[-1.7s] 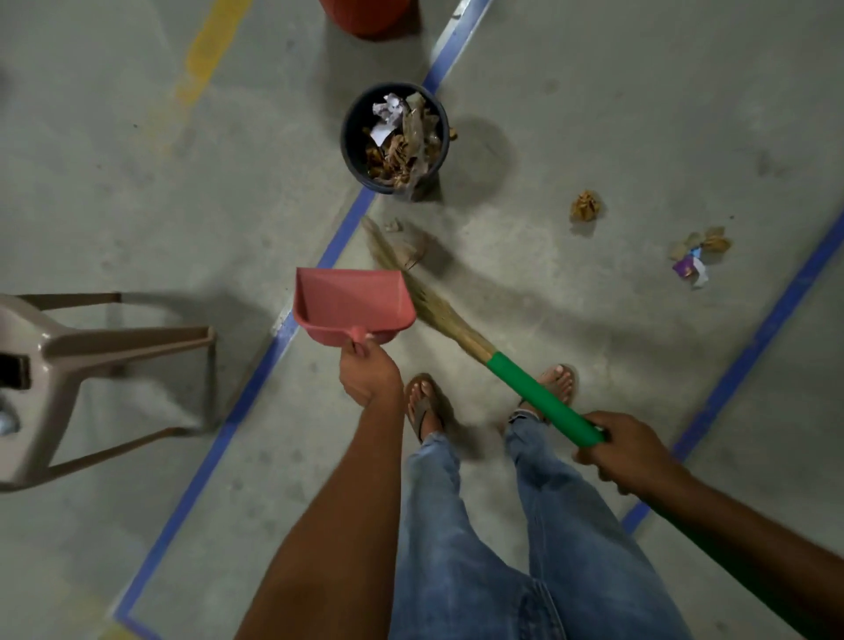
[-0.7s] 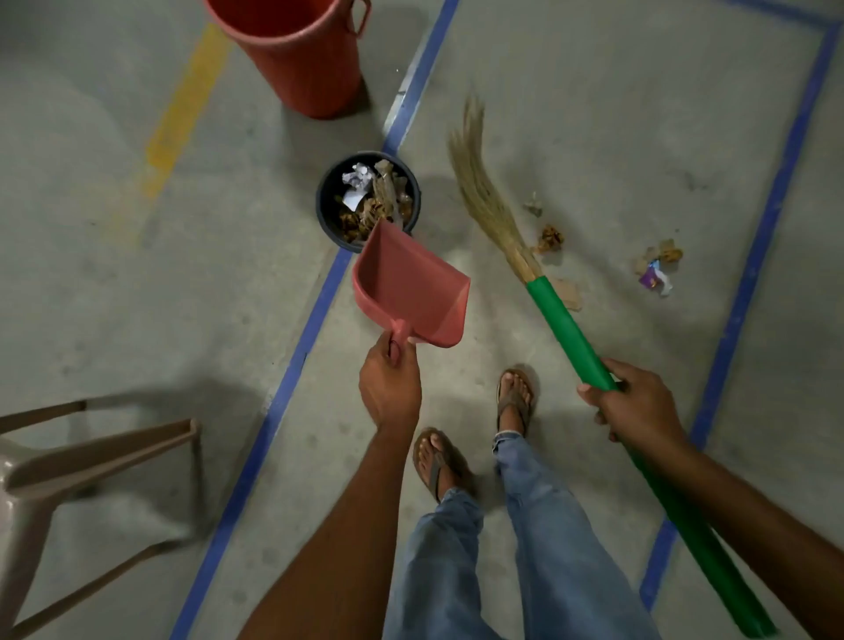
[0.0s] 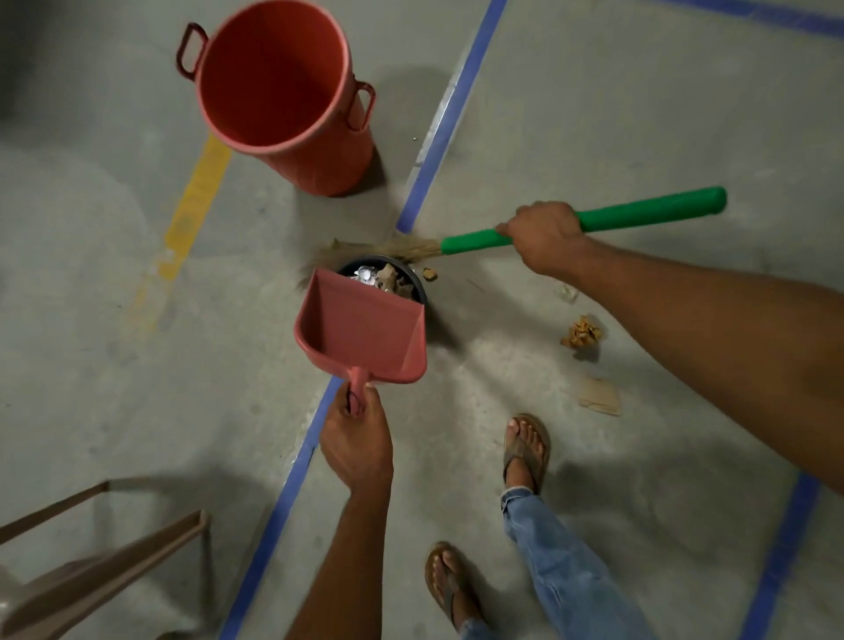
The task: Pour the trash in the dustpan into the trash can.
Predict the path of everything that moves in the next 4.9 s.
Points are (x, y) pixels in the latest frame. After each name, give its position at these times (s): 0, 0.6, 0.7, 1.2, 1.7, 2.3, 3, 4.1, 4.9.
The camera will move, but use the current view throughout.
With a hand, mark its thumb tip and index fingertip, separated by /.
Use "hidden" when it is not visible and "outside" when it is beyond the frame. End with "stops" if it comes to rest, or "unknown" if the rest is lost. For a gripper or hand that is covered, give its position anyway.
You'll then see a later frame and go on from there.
pink plastic dustpan: (361, 330) (432, 381) (437, 405) (446, 457) (474, 473) (504, 442) (570, 535) (755, 565) outside
grass broom with green handle: (462, 243) (686, 380) (716, 418) (513, 396) (629, 510) (633, 427) (742, 628) outside outside
twisted wad of brown tape: (429, 274) (429, 274) (429, 274) (431, 278) (528, 264) (744, 251) stops
small cardboard piece: (599, 395) (599, 395) (599, 395) (599, 395) (599, 395) (599, 395) (599, 395) (758, 329) (755, 315)
left hand: (359, 385)/(374, 412) (426, 426)/(436, 449) (434, 463)/(444, 482) (443, 510)/(447, 517) (477, 531)/(470, 525) (498, 505)/(488, 499) (556, 592)/(545, 590) (731, 606)/(704, 623) (843, 548)/(810, 572)
right hand: (526, 240)/(511, 232) (800, 463)/(776, 417) outside/(821, 485) (557, 449)/(546, 432) (656, 631)/(642, 609) (631, 476)/(621, 463) outside outside outside

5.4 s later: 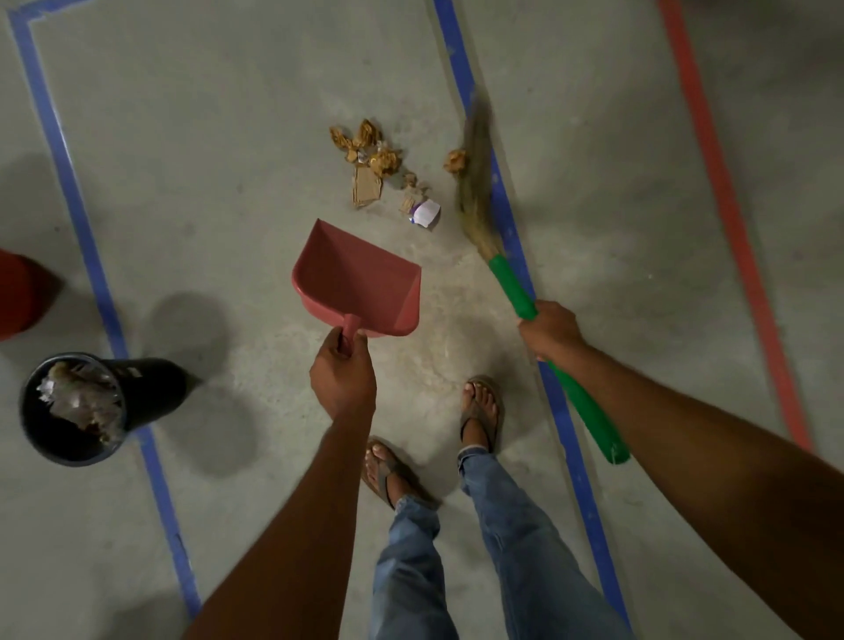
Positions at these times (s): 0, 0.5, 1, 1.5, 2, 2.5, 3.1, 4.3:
pink plastic dustpan: (357, 281) (344, 299) (349, 290) (346, 240) (350, 252) (378, 266) (370, 259) (406, 272)
grass broom with green handle: (504, 271) (539, 314) (469, 189) (460, 209) (542, 233) (496, 240) (504, 321) (505, 288)
crumpled brown tape ball: (456, 162) (414, 157) (414, 157) (414, 157) (414, 157) (393, 184) (370, 201) (412, 228)
crumpled brown tape ball: (385, 162) (385, 162) (385, 162) (365, 195) (363, 262) (402, 269) (391, 267) (425, 289)
twisted wad of brown tape: (355, 137) (355, 137) (355, 137) (336, 172) (333, 230) (371, 240) (362, 243) (401, 264)
purple and white wrapper: (425, 212) (425, 212) (425, 212) (425, 212) (425, 212) (430, 209) (424, 271) (456, 288)
small cardboard piece: (367, 185) (367, 185) (367, 185) (348, 225) (340, 262) (371, 273) hidden hidden
left hand: (354, 322)/(361, 346) (340, 338)/(350, 361) (342, 312)/(347, 323) (336, 260)/(338, 281) (337, 288)/(336, 284) (365, 292)/(368, 297) (352, 302)/(352, 295) (387, 311)/(388, 305)
right hand: (521, 324)/(525, 326) (559, 389)/(583, 414) (490, 230)/(509, 227) (510, 242)/(495, 215) (584, 294)/(574, 259) (532, 283)/(526, 259) (555, 381)/(545, 339) (540, 329)/(536, 304)

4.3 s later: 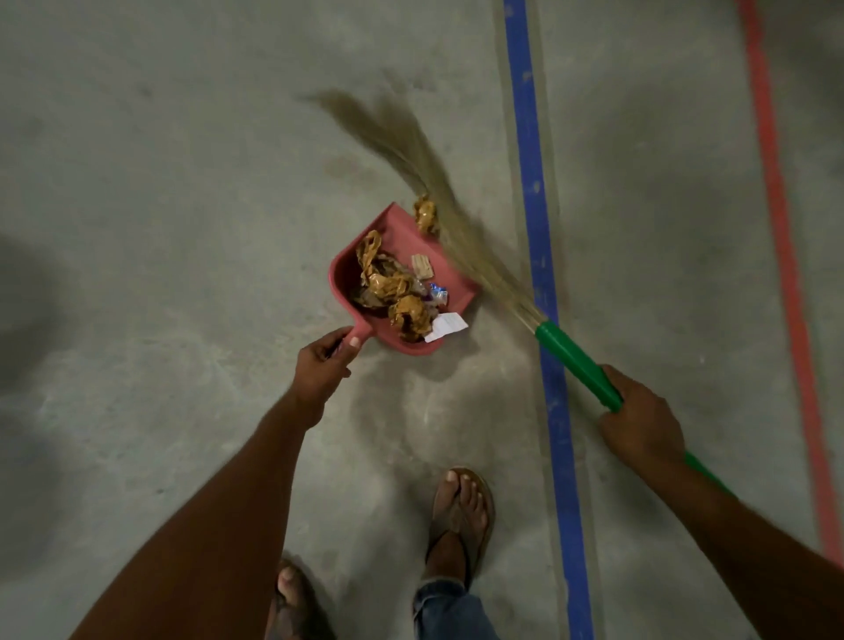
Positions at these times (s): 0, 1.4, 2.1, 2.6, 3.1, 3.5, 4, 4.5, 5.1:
pink plastic dustpan: (402, 281) (265, 313) (223, 364) (216, 401) outside hidden hidden hidden hidden
grass broom with green handle: (555, 340) (493, 375) (469, 352) (454, 483) outside hidden hidden outside hidden
crumpled brown tape ball: (426, 215) (262, 278) (255, 313) (249, 350) outside outside outside hidden hidden
crumpled brown tape ball: (410, 315) (300, 333) (269, 385) (267, 407) (38, 464) outside outside outside hidden
twisted wad of brown tape: (378, 273) (252, 307) (218, 359) (220, 377) outside outside outside hidden hidden
purple and white wrapper: (444, 323) (335, 334) (305, 381) (291, 429) (10, 526) outside outside outside outside
left hand: (358, 338)/(358, 329) (221, 358)/(223, 358) (172, 429)/(179, 423) (165, 473)/(177, 456) outside unknown
right hand: (611, 418)/(601, 374) (579, 433)/(557, 375) (540, 409)/(519, 353) (557, 569)/(521, 492) outside unknown

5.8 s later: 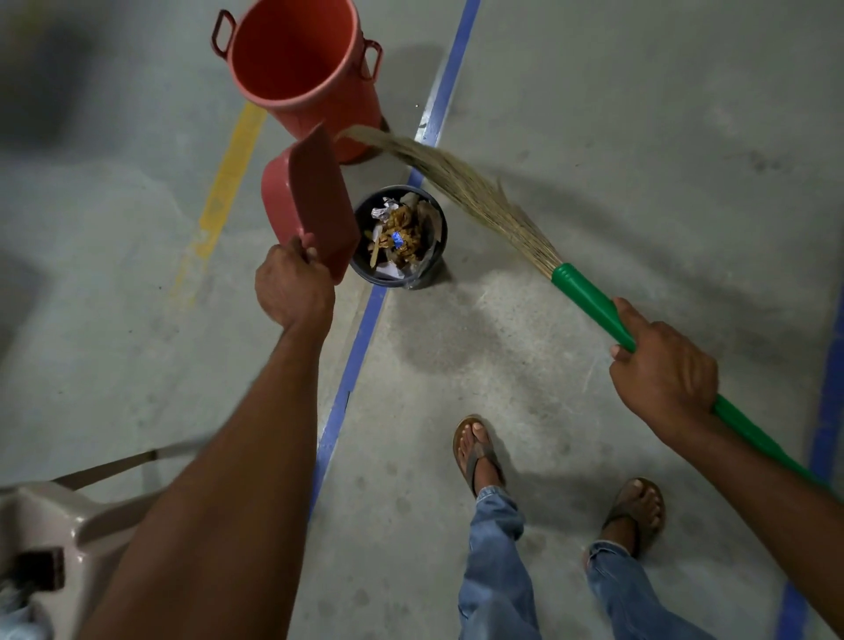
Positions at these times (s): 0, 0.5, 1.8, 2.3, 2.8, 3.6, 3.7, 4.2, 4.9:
pink plastic dustpan: (311, 203) (480, 276) (596, 330) (555, 338) (550, 320) (399, 251) (353, 239) (329, 223) (325, 207)
grass broom with green handle: (570, 281) (748, 318) (729, 420) (775, 352) (685, 375) (663, 324) (611, 293) (536, 289) (569, 277)
left hand: (301, 250)/(300, 250) (464, 335)/(462, 335) (578, 344)/(575, 356) (530, 358)/(528, 360) (543, 335)/(536, 343) (382, 311)/(376, 313) (346, 287)/(339, 296) (322, 257)/(323, 264) (322, 264)/(327, 268)
right hand: (618, 345)/(629, 295) (756, 381)/(759, 372) (774, 468)/(773, 438) (784, 399)/(798, 378) (737, 420)/(726, 383) (696, 395)/(695, 349) (646, 361)/(645, 324) (562, 344)/(570, 318) (596, 335)/(605, 307)

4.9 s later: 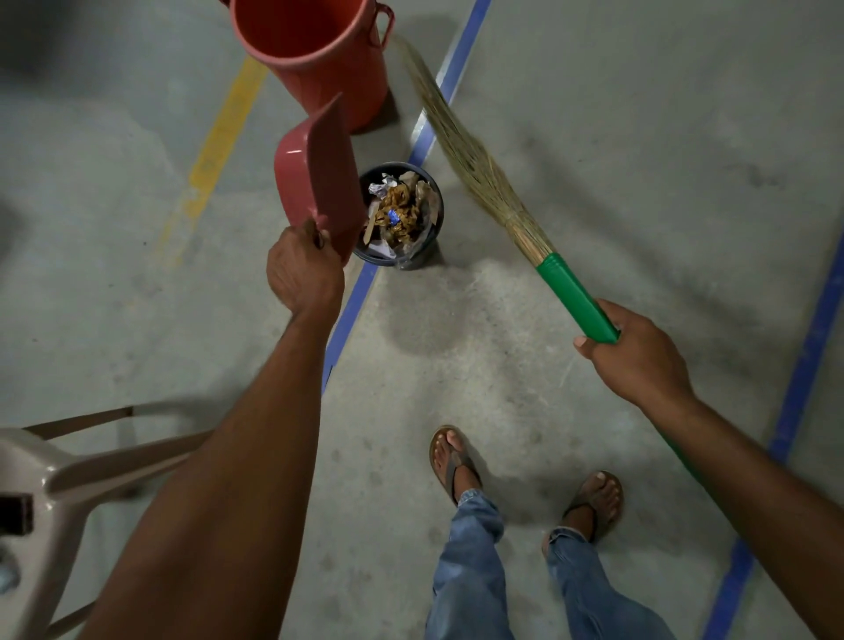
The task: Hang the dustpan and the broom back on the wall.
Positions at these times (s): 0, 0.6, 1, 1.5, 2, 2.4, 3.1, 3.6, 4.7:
pink plastic dustpan: (320, 178) (359, 299) (574, 415) (648, 536) outside outside outside hidden hidden
grass broom with green handle: (557, 274) (713, 381) outside outside outside outside outside hidden hidden
left hand: (313, 236)/(317, 241) (355, 340)/(353, 357) (563, 439)/(537, 439) (627, 555)/(588, 534) outside outside outside unknown
right hand: (576, 333)/(588, 308) (728, 466)/(719, 458) outside outside outside outside unknown

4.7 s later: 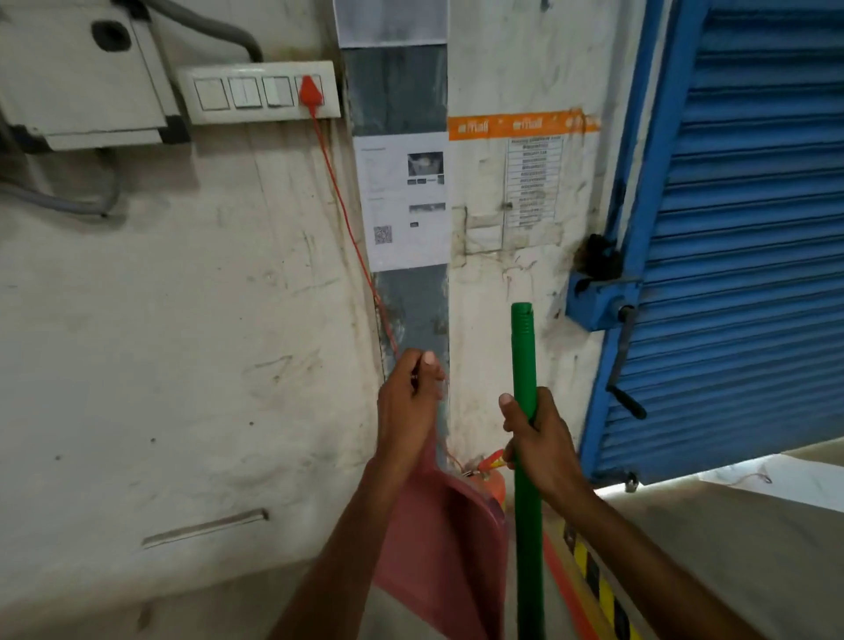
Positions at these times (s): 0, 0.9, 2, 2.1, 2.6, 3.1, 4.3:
pink plastic dustpan: (442, 552) (475, 266) (551, 149) (548, 141) (514, 112) (498, 84) (531, 69)
grass broom with green handle: (529, 528) (538, 324) (564, 84) (563, 68) (568, 132) (554, 133) (539, 159)
left hand: (429, 350)/(440, 371) (492, 150)/(487, 158) outside outside outside outside outside
right hand: (506, 389)/(518, 406) (524, 160)/(523, 180) outside outside outside outside outside

